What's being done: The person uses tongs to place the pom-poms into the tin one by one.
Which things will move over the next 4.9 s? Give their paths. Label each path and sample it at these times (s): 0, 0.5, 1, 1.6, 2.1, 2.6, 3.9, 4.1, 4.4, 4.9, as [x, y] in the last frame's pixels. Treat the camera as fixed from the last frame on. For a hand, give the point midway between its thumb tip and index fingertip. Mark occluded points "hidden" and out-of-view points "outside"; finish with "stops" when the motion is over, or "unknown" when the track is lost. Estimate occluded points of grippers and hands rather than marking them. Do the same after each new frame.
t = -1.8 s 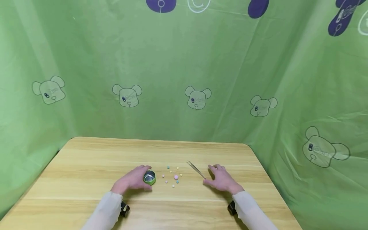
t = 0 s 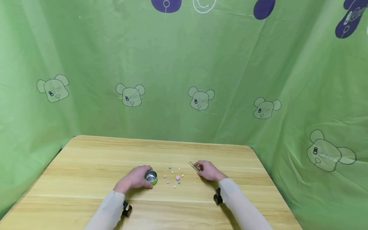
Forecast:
metal tweezers: [197, 168] [196, 169] [197, 169] [199, 169] [198, 169] [193, 172] [191, 174] [191, 174] [190, 173] [188, 171]
right hand: [205, 168] [205, 168] [207, 170] [209, 169] [206, 169] [201, 172] [199, 174] [199, 174] [198, 173] [196, 171]

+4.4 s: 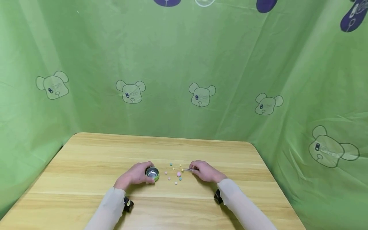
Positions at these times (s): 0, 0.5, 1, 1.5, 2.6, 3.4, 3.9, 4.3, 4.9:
metal tweezers: [191, 169] [189, 168] [186, 167] [181, 167] [169, 166] [164, 168] [164, 168] [167, 166] [182, 166]
small yellow pom-pom: [182, 170] [180, 168] [176, 168] [172, 168] [159, 168] [155, 170] [154, 175] hidden hidden
right hand: [199, 169] [197, 168] [194, 166] [190, 166] [177, 167] [173, 168] [173, 167] [177, 166] [191, 167]

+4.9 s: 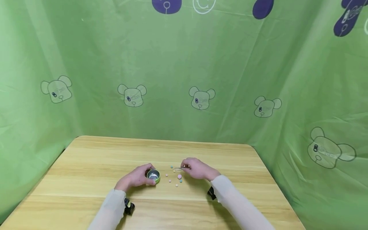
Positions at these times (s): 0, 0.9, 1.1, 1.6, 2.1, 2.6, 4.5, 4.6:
metal tweezers: [182, 168] [188, 173] [188, 173] [188, 173] [188, 173] [188, 172] [184, 173] [184, 173]
right hand: [191, 168] [197, 173] [197, 173] [196, 173] [196, 173] [196, 172] [193, 173] [193, 173]

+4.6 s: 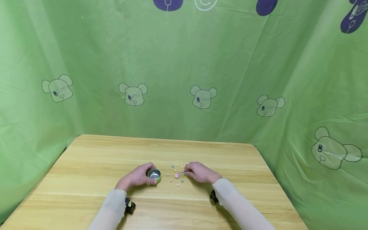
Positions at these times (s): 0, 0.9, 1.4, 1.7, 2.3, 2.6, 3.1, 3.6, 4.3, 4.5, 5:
metal tweezers: [185, 172] [186, 168] [182, 166] [178, 165] [171, 166] [167, 168] [165, 169] [166, 170] [168, 171] [171, 170] [180, 166]
large pink pom-pom: [177, 176] [177, 171] [174, 169] [169, 168] [161, 170] [157, 172] [155, 174] [155, 175] stops
right hand: [194, 172] [195, 167] [191, 166] [188, 164] [180, 166] [176, 167] [175, 169] [175, 170] [178, 171] [180, 169] [189, 165]

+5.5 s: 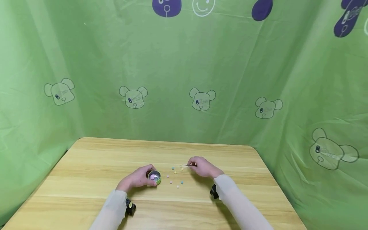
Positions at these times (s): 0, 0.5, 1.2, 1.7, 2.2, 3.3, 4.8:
metal tweezers: [189, 165] [191, 167] [190, 168] [190, 168] [191, 168] [186, 167] [167, 171]
small yellow pom-pom: [182, 169] [182, 169] [182, 169] [182, 169] [183, 169] [177, 168] [157, 173]
right hand: [198, 166] [200, 167] [199, 168] [199, 168] [199, 168] [194, 167] [176, 171]

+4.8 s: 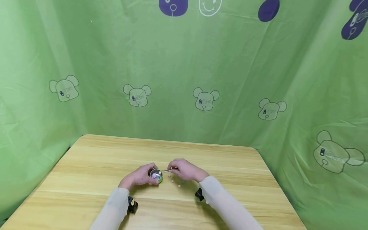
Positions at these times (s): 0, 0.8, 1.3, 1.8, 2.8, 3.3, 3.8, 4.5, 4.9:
metal tweezers: [170, 170] [167, 171] [167, 170] [177, 169] [188, 171] [190, 173] [191, 177] stops
right hand: [178, 170] [176, 171] [176, 170] [186, 169] [198, 171] [199, 173] [201, 177] stops

